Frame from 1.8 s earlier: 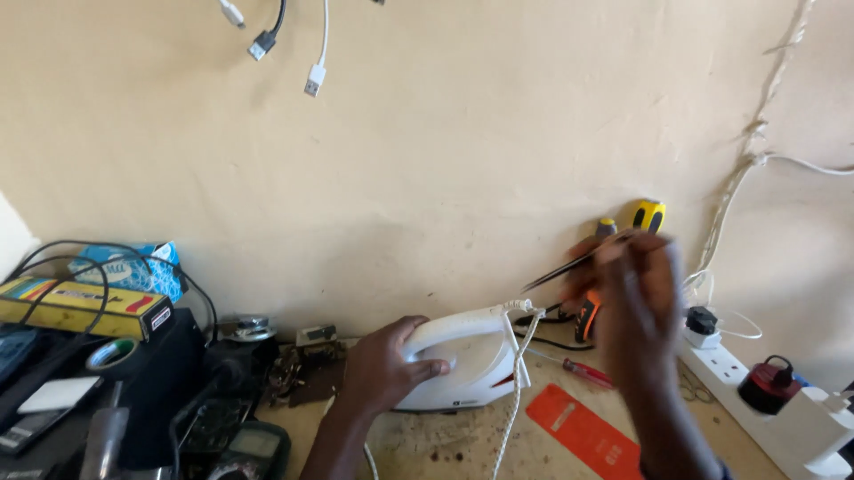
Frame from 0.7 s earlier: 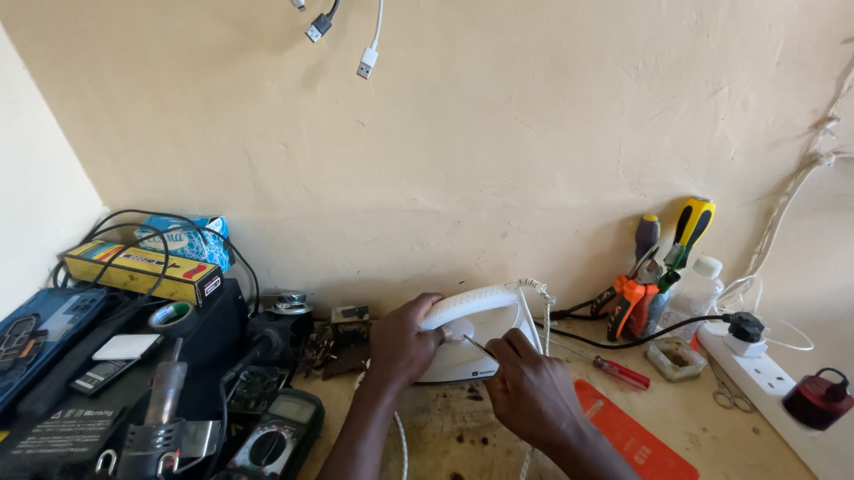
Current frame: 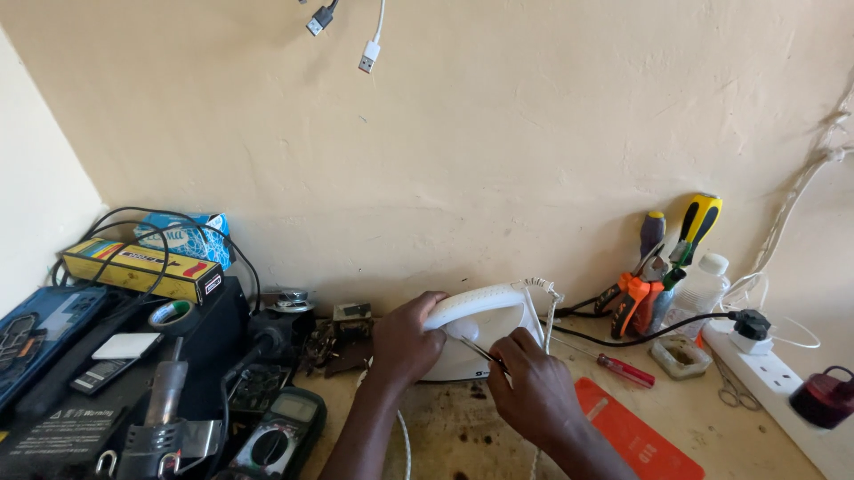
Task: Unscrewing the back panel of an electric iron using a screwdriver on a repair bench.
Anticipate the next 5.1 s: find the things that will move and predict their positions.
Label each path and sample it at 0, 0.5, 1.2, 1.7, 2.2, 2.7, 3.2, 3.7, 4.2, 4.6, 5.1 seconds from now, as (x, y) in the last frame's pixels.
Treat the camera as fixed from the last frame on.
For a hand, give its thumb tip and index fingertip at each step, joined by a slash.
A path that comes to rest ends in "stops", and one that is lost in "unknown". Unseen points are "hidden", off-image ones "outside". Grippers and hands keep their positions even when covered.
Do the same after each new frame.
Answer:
dark metal tweezers: (490, 356) (488, 358) (479, 350) (476, 340) (487, 338) (481, 330) (532, 301) (589, 297) (581, 382) (587, 385) (595, 390)
round white dial knob: (460, 329) (460, 329) (460, 329) (460, 329) (460, 329) (456, 319) (451, 309) (447, 299) (464, 283) (557, 338) (698, 382)
left hand: (438, 331)/(446, 295) (441, 332)/(446, 294) (474, 345)/(447, 300) (471, 343)/(455, 308) (476, 340)/(454, 306) (469, 325)/(459, 313) (458, 332)/(450, 306) (468, 326)/(440, 289) (461, 295)/(459, 277) (558, 345)/(560, 336) (456, 292)/(459, 284)
right hand: (491, 362)/(494, 360) (491, 365)/(492, 366) (488, 373)/(481, 352) (490, 348)/(479, 352) (500, 351)/(494, 347) (498, 344)/(495, 345) (538, 320)/(529, 301) (587, 314)/(582, 299) (591, 365)/(588, 367) (554, 355)/(549, 325) (685, 390)/(693, 378)

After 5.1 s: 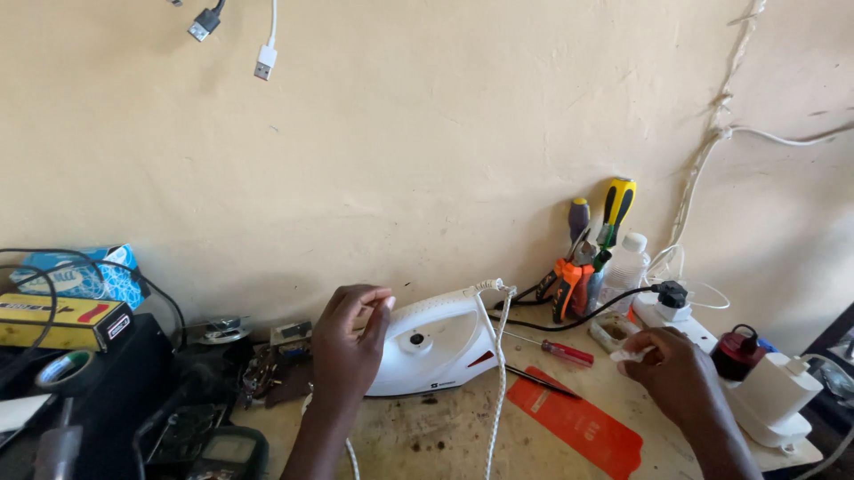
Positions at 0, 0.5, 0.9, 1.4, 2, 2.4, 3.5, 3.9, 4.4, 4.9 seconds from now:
red-handled screwdriver: (547, 347) (545, 346) (570, 287) (452, 209) (416, 239) (416, 235) (416, 234) (414, 235) (393, 239) (400, 241)
left hand: (387, 301)/(389, 293) (419, 329)/(399, 306) (394, 338)/(396, 308) stops
right hand: (618, 365)/(624, 351) (563, 353)/(553, 326) (577, 284)/(579, 265) (456, 170)/(466, 155) (415, 210)/(411, 191) (417, 209)/(410, 190) (417, 205)/(407, 184) (414, 204)/(403, 191) (386, 168)/(381, 202) (401, 169)/(394, 194)

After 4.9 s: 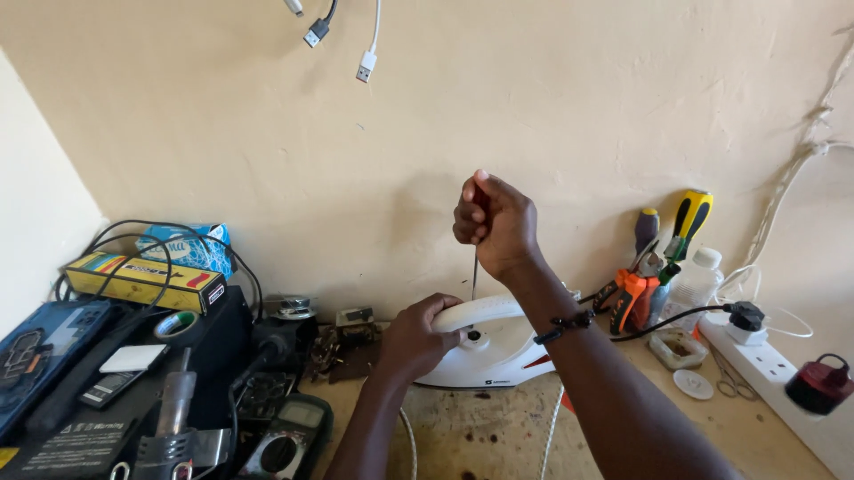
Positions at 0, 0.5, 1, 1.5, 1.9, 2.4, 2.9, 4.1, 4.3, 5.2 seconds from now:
left hand: (461, 334)/(464, 303) (460, 334)/(464, 303) (459, 333)/(464, 302) (458, 334)/(464, 303) (459, 333)/(463, 302) (459, 333)/(464, 301) (460, 333)/(465, 302) (462, 335)/(464, 302) (462, 337)/(464, 301) (456, 300)/(478, 302)
right hand: (480, 172)/(471, 196) (473, 177)/(456, 182) (461, 188)/(446, 180) (479, 188)/(471, 170) (478, 184)/(464, 175) (469, 183)/(456, 167) (464, 190)/(451, 178) (457, 205)/(457, 184) (469, 199)/(461, 177) (464, 205)/(461, 179)

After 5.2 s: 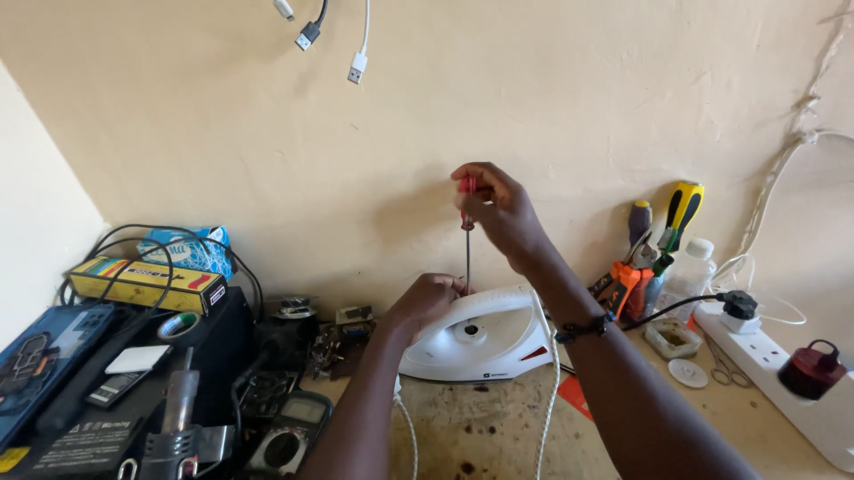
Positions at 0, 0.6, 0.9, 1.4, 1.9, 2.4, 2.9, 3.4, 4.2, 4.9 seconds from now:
red-handled screwdriver: (467, 232) (473, 231) (475, 229) (470, 230) (476, 229) (472, 230) (471, 231) (476, 230) (500, 256) (492, 261)
left hand: (452, 294)/(474, 296) (445, 298)/(476, 299) (446, 299)/(472, 301) (457, 300)/(458, 301) (483, 326)/(476, 302) (476, 325)/(472, 302) stops
right hand: (457, 200)/(453, 175) (471, 203)/(456, 177) (473, 205)/(454, 178) (466, 209)/(453, 177) (475, 213)/(457, 180) (468, 203)/(459, 171) (467, 208)/(452, 179) (469, 206)/(459, 176) (499, 230)/(491, 195) (489, 234)/(477, 203)

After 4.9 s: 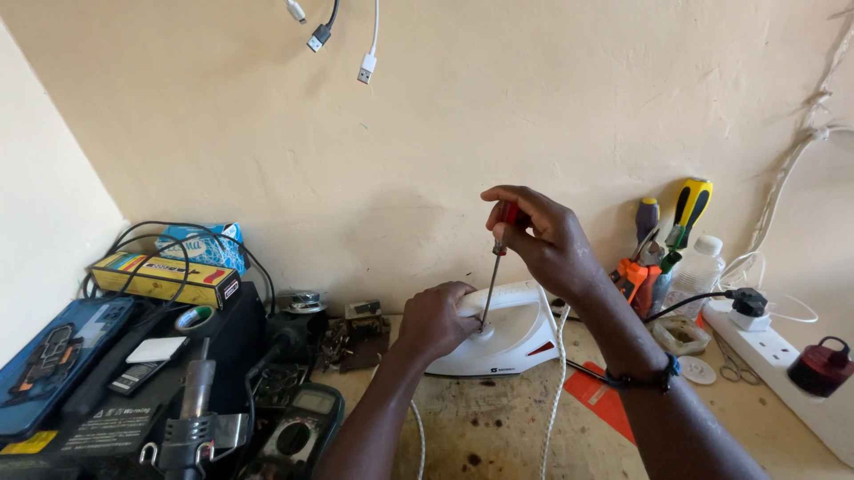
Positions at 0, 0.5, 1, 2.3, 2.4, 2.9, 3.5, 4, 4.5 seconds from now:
left hand: (479, 319)/(475, 296) (479, 319)/(473, 296) (478, 317)/(476, 295) (477, 321)/(468, 309) (478, 324)/(468, 310) (448, 317)/(444, 303) (476, 390)/(478, 391) (463, 386)/(463, 386) (408, 314)/(397, 332)
right hand: (495, 229)/(483, 199) (501, 232)/(486, 202) (493, 233)/(478, 205) (486, 235)/(466, 203) (488, 234)/(470, 204) (494, 233)/(480, 206) (495, 226)/(473, 210) (494, 228)/(471, 210) (493, 229)/(475, 205)

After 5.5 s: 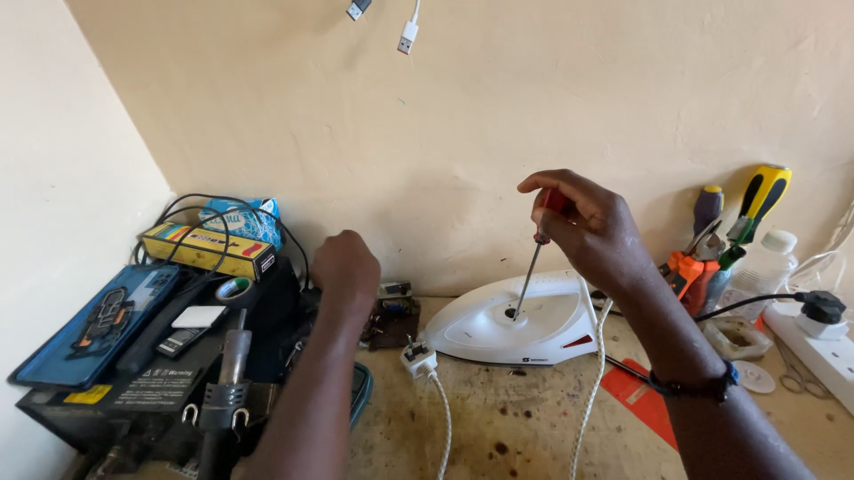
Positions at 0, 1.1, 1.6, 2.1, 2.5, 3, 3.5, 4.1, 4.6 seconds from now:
red-handled screwdriver: (539, 244) (523, 243) (525, 233) (530, 229) (522, 232) stops
left hand: (357, 263)/(361, 274) (530, 278)/(532, 276) (528, 269)/(520, 265) (526, 273)/(525, 261) (527, 275)/(519, 265) (527, 276)/(519, 261) (532, 273)/(523, 271) (521, 226)/(525, 213) (535, 222)/(533, 214)
right hand: (541, 219)/(521, 194) (512, 201)/(505, 189) (515, 207)/(514, 194) (529, 203)/(511, 206) (502, 195)/(497, 201) (511, 184)/(507, 191) (510, 193)/(520, 205) (510, 192)/(508, 189) (525, 191)/(510, 192)

